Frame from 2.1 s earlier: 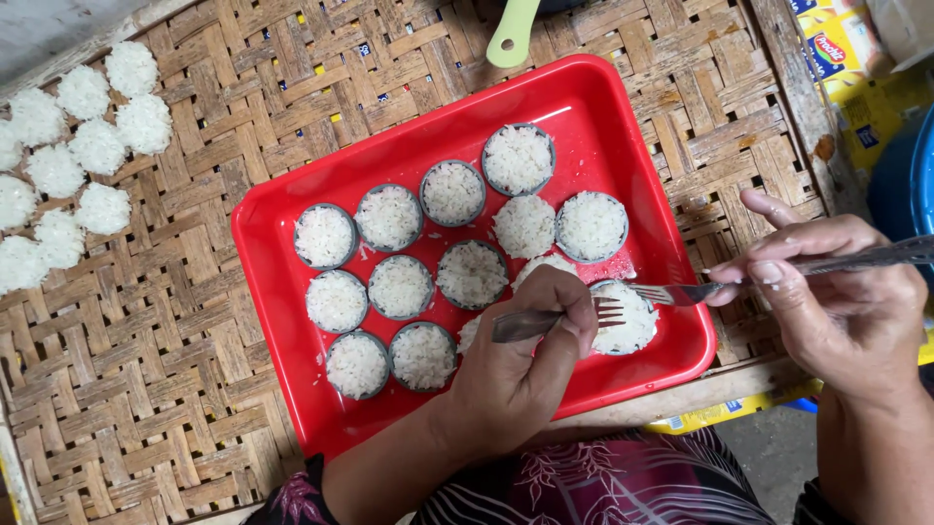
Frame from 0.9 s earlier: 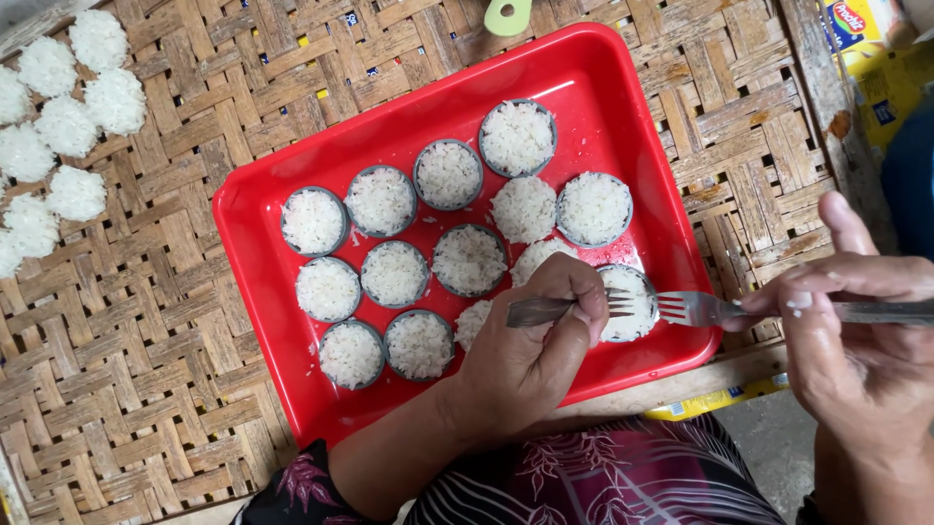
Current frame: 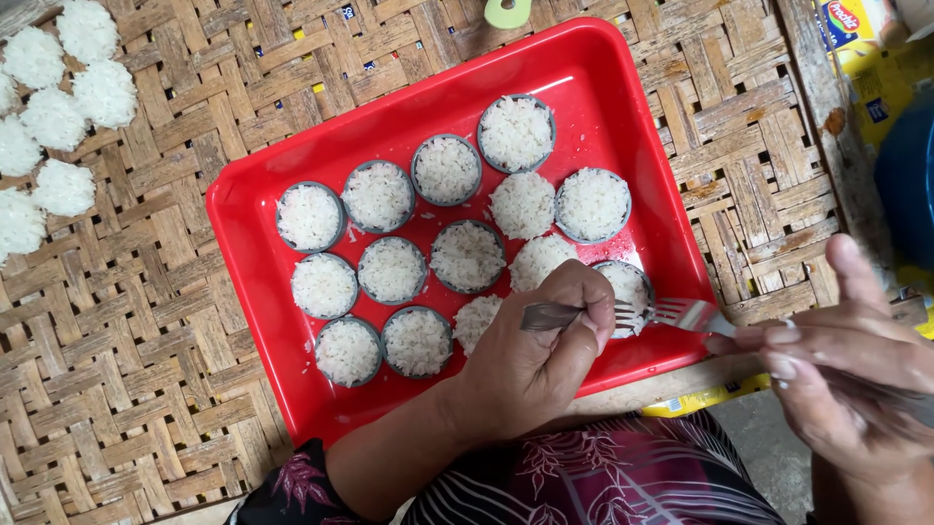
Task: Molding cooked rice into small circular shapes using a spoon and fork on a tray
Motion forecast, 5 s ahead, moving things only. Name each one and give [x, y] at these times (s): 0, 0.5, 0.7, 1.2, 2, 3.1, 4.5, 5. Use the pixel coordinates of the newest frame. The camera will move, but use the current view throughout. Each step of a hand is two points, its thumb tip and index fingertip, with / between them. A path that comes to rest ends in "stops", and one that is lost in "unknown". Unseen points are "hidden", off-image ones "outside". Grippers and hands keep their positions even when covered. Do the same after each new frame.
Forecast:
metal fork with plain rounded handle: [579, 314] [571, 314] [560, 313] [558, 307] [559, 308] [552, 311] stops
metal fork with long ornate handle: [803, 362] [802, 356] [807, 322] [801, 320] [786, 297] [785, 297] [763, 322] [777, 330]
left hand: [581, 338]/[602, 333] [573, 335]/[592, 331] [566, 330]/[590, 326] [562, 325]/[584, 318] [561, 327]/[581, 322] [552, 327]/[573, 325] [553, 318]/[572, 310] [551, 324]/[573, 324]
right hand: [761, 357]/[765, 340] [775, 347]/[787, 335] [822, 312]/[837, 290] [804, 303]/[815, 282] [765, 281]/[775, 273] [756, 279]/[752, 281] [730, 311]/[734, 304] [755, 317]/[768, 312]

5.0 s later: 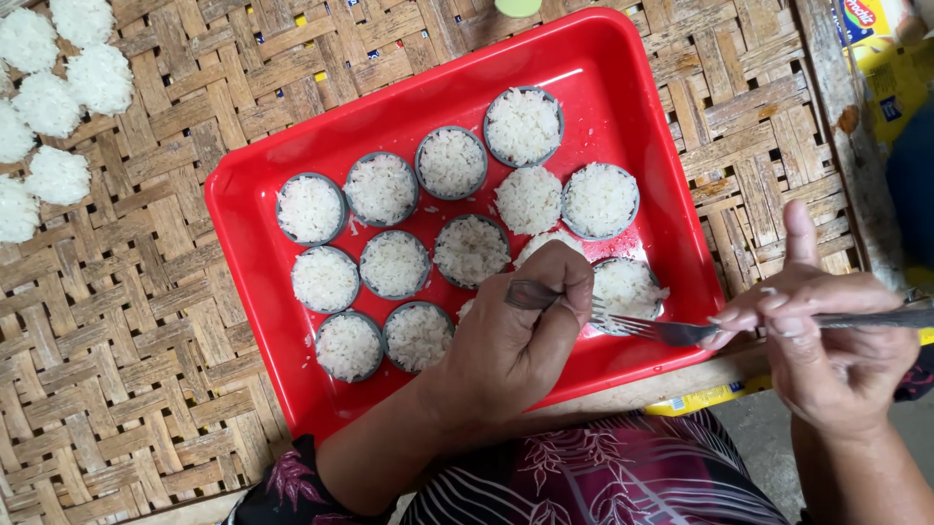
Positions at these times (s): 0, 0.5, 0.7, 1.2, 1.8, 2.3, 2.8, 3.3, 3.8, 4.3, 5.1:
metal fork with plain rounded handle: [558, 299] [555, 300] [550, 297] [555, 293] [560, 292] [560, 290] [559, 297] [578, 300] [583, 307] [586, 312] [567, 305]
metal fork with long ornate handle: [785, 324] [788, 307] [797, 303] [805, 283] [799, 284] [791, 286] [790, 285] [796, 312] [796, 335] [788, 353] [824, 321]
left hand: [557, 315]/[581, 316] [553, 318]/[579, 316] [558, 315]/[582, 310] [560, 311]/[583, 304] [568, 311]/[588, 302] [566, 311]/[589, 305] [571, 312]/[589, 306] [581, 322]/[604, 313] [586, 329]/[609, 321] [590, 333]/[611, 331] [574, 321]/[595, 318]
right hand: [764, 310]/[777, 306] [779, 288]/[792, 286] [792, 286]/[808, 280] [797, 273]/[809, 264] [806, 273]/[816, 255] [794, 276]/[802, 256] [784, 270]/[791, 261] [757, 280]/[770, 286] [747, 299]/[756, 303] [721, 322]/[733, 321] [818, 307]/[831, 291]

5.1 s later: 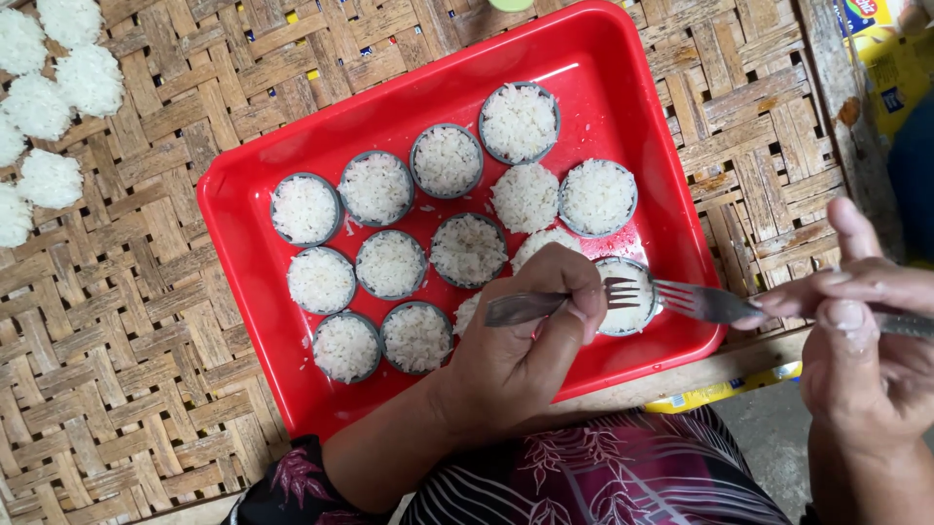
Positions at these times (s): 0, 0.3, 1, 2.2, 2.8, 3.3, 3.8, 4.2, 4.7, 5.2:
metal fork with plain rounded handle: [563, 300] [561, 297] [509, 295] [534, 321] [531, 319] [535, 320] [524, 325] [501, 320] [506, 330] [527, 336]
metal fork with long ornate handle: [825, 315] [801, 290] [787, 302] [710, 365] [748, 357] [725, 371] [726, 365] [749, 327] [750, 311] [762, 312]
left hand: [571, 317]/[591, 313] [567, 319]/[590, 311] [529, 311]/[551, 300] [546, 336]/[563, 324] [545, 337]/[561, 325] [546, 337]/[561, 325] [542, 339]/[554, 329] [521, 331]/[528, 317] [523, 341]/[537, 334] [543, 349]/[557, 341]
right hand: [819, 301]/[831, 284] [787, 268]/[796, 262] [756, 290]/[764, 284] [647, 354]/[654, 349] [692, 344]/[703, 342] [668, 364]/[674, 359] [667, 354]/[676, 348] [714, 315]/[715, 300] [709, 301]/[709, 296] [740, 303]/[742, 286]

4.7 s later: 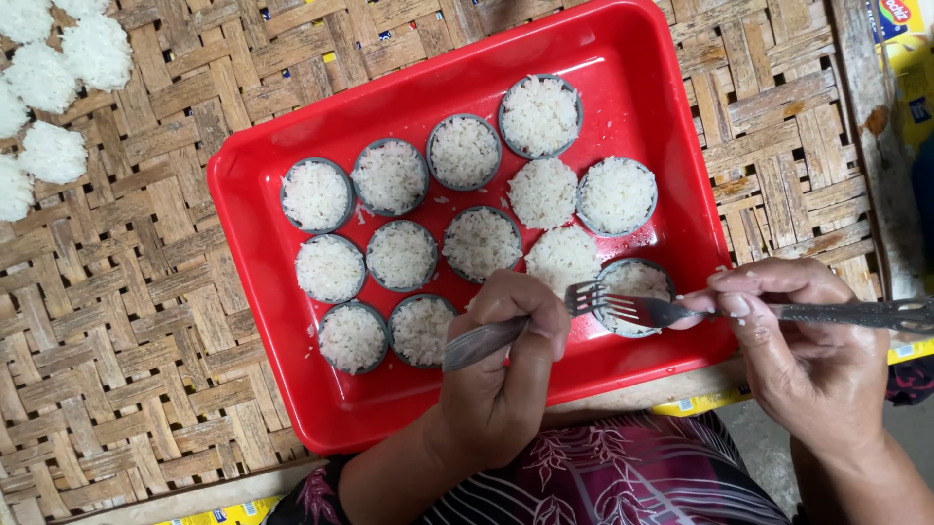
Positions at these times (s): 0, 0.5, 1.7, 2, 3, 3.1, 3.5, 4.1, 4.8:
metal fork with plain rounded handle: [527, 322] [548, 329] [565, 314] [554, 312] [451, 272] [451, 272] [465, 270] [457, 275] [539, 211]
metal fork with long ornate handle: [771, 312] [784, 314] [802, 259] [808, 256] [748, 241] [734, 238] [734, 253] [806, 197] [804, 154]
left hand: [543, 334]/[560, 328] [563, 343]/[580, 335] [580, 334]/[596, 320] [574, 327]/[585, 314] [476, 267]/[467, 260] [475, 267]/[469, 259] [492, 265]/[489, 261] [484, 268]/[479, 260] [558, 212]/[562, 201]
right hand: [729, 300]/[729, 295] [760, 304]/[764, 287] [791, 249]/[806, 233] [792, 242]/[806, 228] [681, 228]/[693, 228] [671, 229]/[679, 225] [677, 246]/[679, 236] [781, 177]/[811, 132] [763, 142]/[785, 120]

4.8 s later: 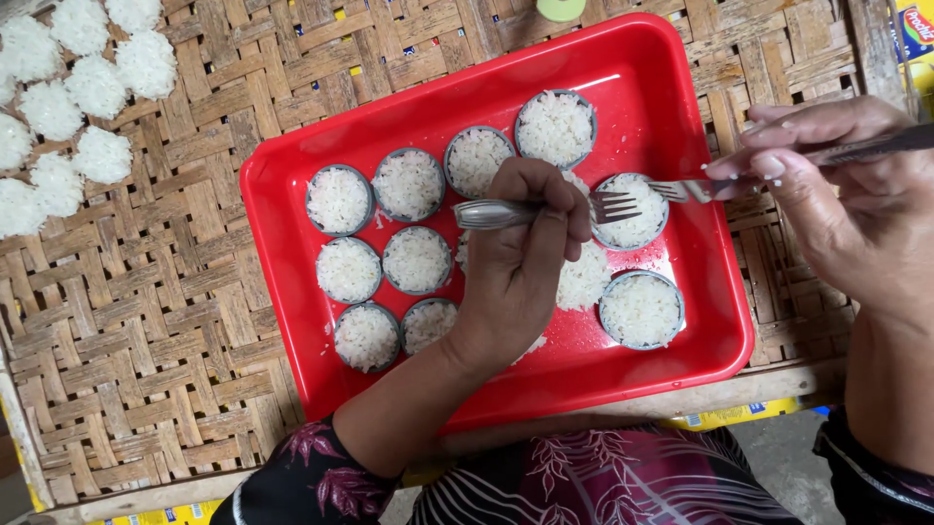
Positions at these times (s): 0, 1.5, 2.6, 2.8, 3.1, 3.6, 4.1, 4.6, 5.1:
metal fork with plain rounded handle: [544, 211] [546, 211] [475, 203] [474, 205] [476, 205] [474, 202] [476, 203] [484, 208] [525, 219]
metal fork with long ornate handle: [803, 163] [812, 162] [746, 246] [744, 256] [755, 255] [761, 237] [759, 227] [764, 221] [774, 223]
left hand: [563, 213]/[564, 202] [560, 216]/[566, 203] [499, 204]/[496, 189] [500, 205]/[496, 190] [501, 206]/[495, 192] [499, 204]/[497, 188] [502, 209]/[503, 192] [505, 216]/[510, 197] [534, 229]/[539, 215]
right hand: [763, 153]/[783, 131] [766, 148]/[785, 136] [689, 241]/[692, 228] [684, 250]/[689, 236] [710, 244]/[704, 232] [730, 232]/[730, 217] [733, 217]/[740, 206] [729, 208]/[738, 204] [756, 206]/[775, 199]

